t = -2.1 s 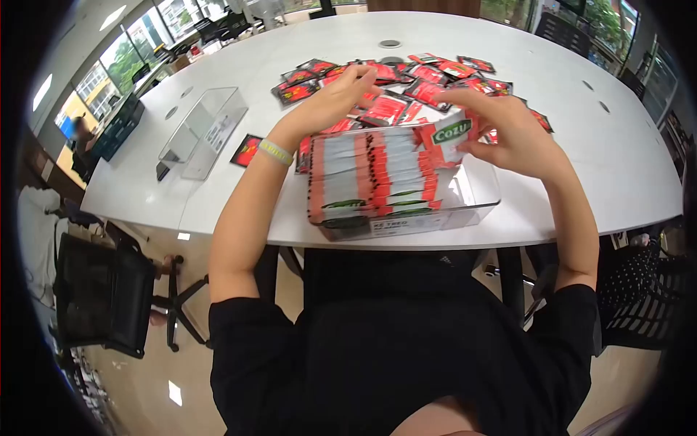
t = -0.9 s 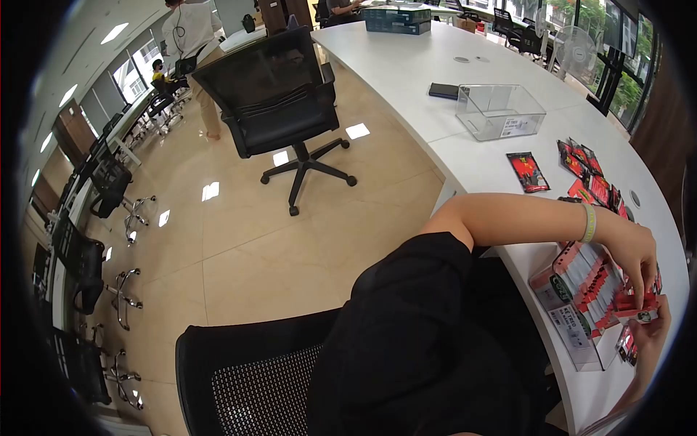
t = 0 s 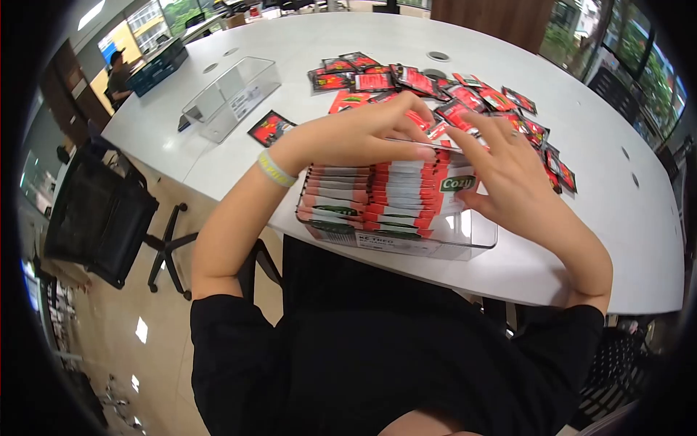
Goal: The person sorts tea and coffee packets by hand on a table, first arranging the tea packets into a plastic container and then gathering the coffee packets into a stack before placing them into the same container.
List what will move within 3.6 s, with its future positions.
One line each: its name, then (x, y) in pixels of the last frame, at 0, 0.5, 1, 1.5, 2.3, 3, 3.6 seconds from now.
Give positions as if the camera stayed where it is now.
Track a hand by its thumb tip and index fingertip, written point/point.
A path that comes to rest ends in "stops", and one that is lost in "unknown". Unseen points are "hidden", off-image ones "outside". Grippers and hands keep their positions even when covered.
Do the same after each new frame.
red Cozy tea packet: hidden (494, 98) (494, 98) (495, 103) (506, 83) (447, 375) (447, 372)
red Cozy tea packet: (348, 102) (348, 102) (348, 102) (347, 107) (326, 93) (330, 93) (323, 86)
left hand: (425, 151)/(428, 123) (339, 74)/(342, 73) (342, 84)/(336, 75) (354, 119)/(351, 105) (334, 107)/(332, 88) (327, 80)/(327, 81) (318, 75)/(321, 74)
right hand: (471, 186)/(462, 136) (449, 193)/(433, 133) (491, 91)/(499, 86) (499, 107)/(502, 101) (508, 94)/(516, 79) (454, 382)/(457, 377) (447, 384)/(447, 377)

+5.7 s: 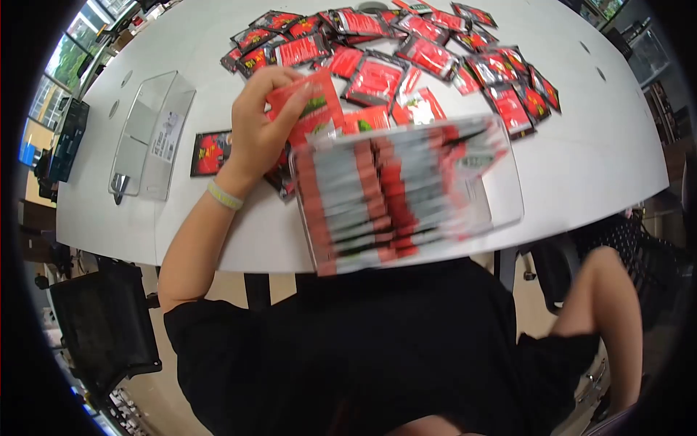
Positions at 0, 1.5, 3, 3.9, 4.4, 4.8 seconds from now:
red Cozy tea packet: hidden (512, 22) (463, 177) (472, 173) stops
red Cozy tea packet: (409, 80) (409, 80) (409, 80) (401, 71) (383, 49) (354, 33)
red Cozy tea packet: (417, 110) (417, 110) (417, 110) (430, 93) (391, 57) (358, 38)

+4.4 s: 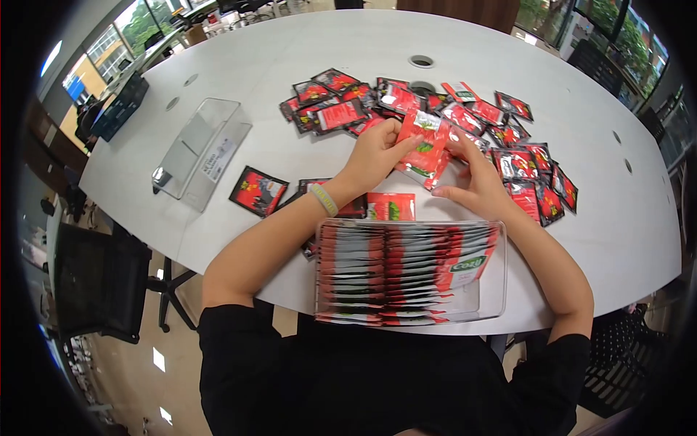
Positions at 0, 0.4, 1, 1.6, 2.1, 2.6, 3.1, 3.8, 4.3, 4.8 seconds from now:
red Cozy tea packet: (419, 140) (400, 119) (419, 119) (437, 130) hidden hidden hidden hidden hidden hidden
red Cozy tea packet: (425, 148) (401, 124) hidden hidden hidden hidden hidden hidden hidden hidden
red Cozy tea packet: hidden (418, 173) (440, 166) (469, 142) (444, 158) (450, 183) (445, 177) (440, 174) (443, 170) (434, 152)
left hand: (417, 142)/(412, 142) (401, 128)/(405, 119) (423, 149)/(411, 108) (429, 166)/(426, 145) (437, 187)/(428, 147) (438, 205)/(448, 175) (436, 197)/(455, 166) (433, 194)/(448, 167) (432, 196)/(444, 171) (435, 177)/(428, 156)
right hand: (438, 192)/(454, 133) (441, 188)/(439, 169) (463, 174)/(451, 156) (472, 149)/(472, 145) (456, 182)/(450, 170) (450, 186)/(441, 175) (448, 179)/(442, 165) (449, 177)/(447, 158) (460, 176)/(455, 155) (466, 169)/(464, 151)

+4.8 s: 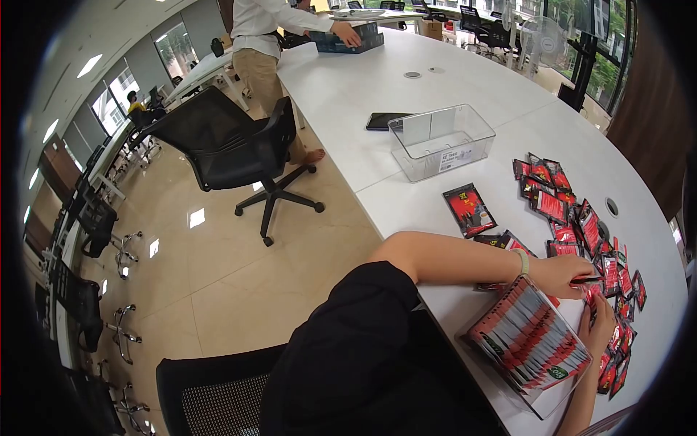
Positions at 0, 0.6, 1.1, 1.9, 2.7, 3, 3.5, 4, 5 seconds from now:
red Cozy tea packet: (586, 282) (590, 262) (588, 254) (587, 252) (587, 252) (587, 251) (588, 251) (594, 271) (561, 197)
left hand: (578, 300)/(584, 282) (592, 283)/(587, 272) (592, 271)/(597, 245) (592, 268)/(595, 243) (591, 268)/(595, 244) (591, 267)/(595, 242) (590, 270)/(595, 246) (588, 290)/(603, 254) (574, 204)/(573, 202)
right hand: (591, 310)/(598, 297) (587, 310)/(592, 302) (587, 309)/(590, 304) (580, 312)/(587, 301) (579, 312)/(589, 295) (581, 312)/(590, 295) (582, 311)/(589, 296) (613, 273)/(606, 280) (595, 278)/(597, 278)

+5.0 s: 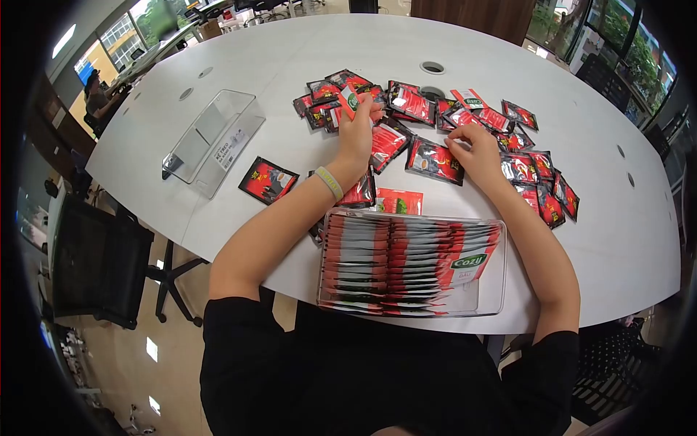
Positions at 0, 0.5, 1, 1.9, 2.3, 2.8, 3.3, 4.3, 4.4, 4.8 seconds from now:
red Cozy tea packet: (350, 101) (365, 106) (375, 110) hidden hidden hidden hidden hidden hidden hidden
red Cozy tea packet: (469, 99) (464, 98) (454, 101) (383, 110) (301, 82) (310, 84) (338, 106) (337, 110) (336, 110) (345, 99)
red Cozy tea packet: (400, 203) (400, 203) (400, 203) (400, 203) (400, 203) (400, 203) (400, 203) (400, 203) (400, 203) (410, 161)
red and black coffee packet: (357, 191) (357, 191) (357, 191) (357, 191) (357, 191) (357, 191) (357, 191) (346, 155) (367, 132) (377, 131)
red and black coffee packet: (387, 143) (387, 143) (387, 143) (387, 143) (387, 143) (387, 143) (391, 127) hidden hidden hidden
left hand: (365, 97)/(369, 96) (375, 99)/(378, 92) (388, 105)/(393, 106) (382, 103)/(397, 111) (319, 85)/(323, 84) (332, 89)/(327, 89) (334, 121)/(326, 100) (330, 120)/(330, 101) (331, 120)/(330, 100) (360, 97)/(360, 100)
right hand: (449, 143)/(453, 140) (460, 101)/(466, 91) (466, 107)/(464, 101) (408, 125)/(393, 107) (409, 125)/(424, 108) (407, 125)/(417, 99) (400, 132)/(424, 106) (371, 179)/(359, 153) (386, 149)/(383, 127) (419, 160)/(412, 130)

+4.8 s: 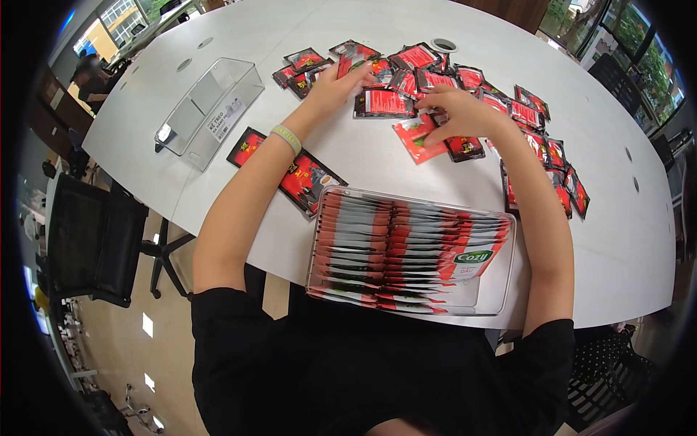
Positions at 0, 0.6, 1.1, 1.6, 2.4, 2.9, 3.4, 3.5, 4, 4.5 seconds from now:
red Cozy tea packet: (351, 68) (366, 85) (368, 90) hidden hidden hidden hidden hidden hidden hidden
red Cozy tea packet: (419, 137) (430, 124) (425, 65) (406, 86) (428, 100) (424, 108) hidden hidden hidden hidden
red Cozy tea packet: (500, 148) (500, 148) (500, 148) (500, 148) (509, 148) (446, 103) (427, 122) (430, 120) (429, 123) (419, 121)
red Cozy tea packet: hidden hidden hidden hidden hidden (539, 181) (539, 181) (539, 181) (543, 192) (499, 119)
left hand: (367, 67)/(367, 71) (381, 72)/(387, 79) (378, 65)/(390, 70) (397, 102)/(406, 98) (417, 103)/(414, 95) (436, 109)/(440, 109) (434, 104)/(447, 116) (439, 108)/(450, 116) (438, 150)/(443, 117) (436, 103)/(444, 107)
right hand: (427, 138)/(421, 106) (424, 134)/(435, 122) (427, 69)/(420, 66) (513, 140)/(519, 109) (511, 163)/(518, 135) (461, 125)/(450, 98) (434, 158)/(427, 130) (438, 154)/(438, 122) (545, 200)/(542, 175) (507, 110)/(510, 107)

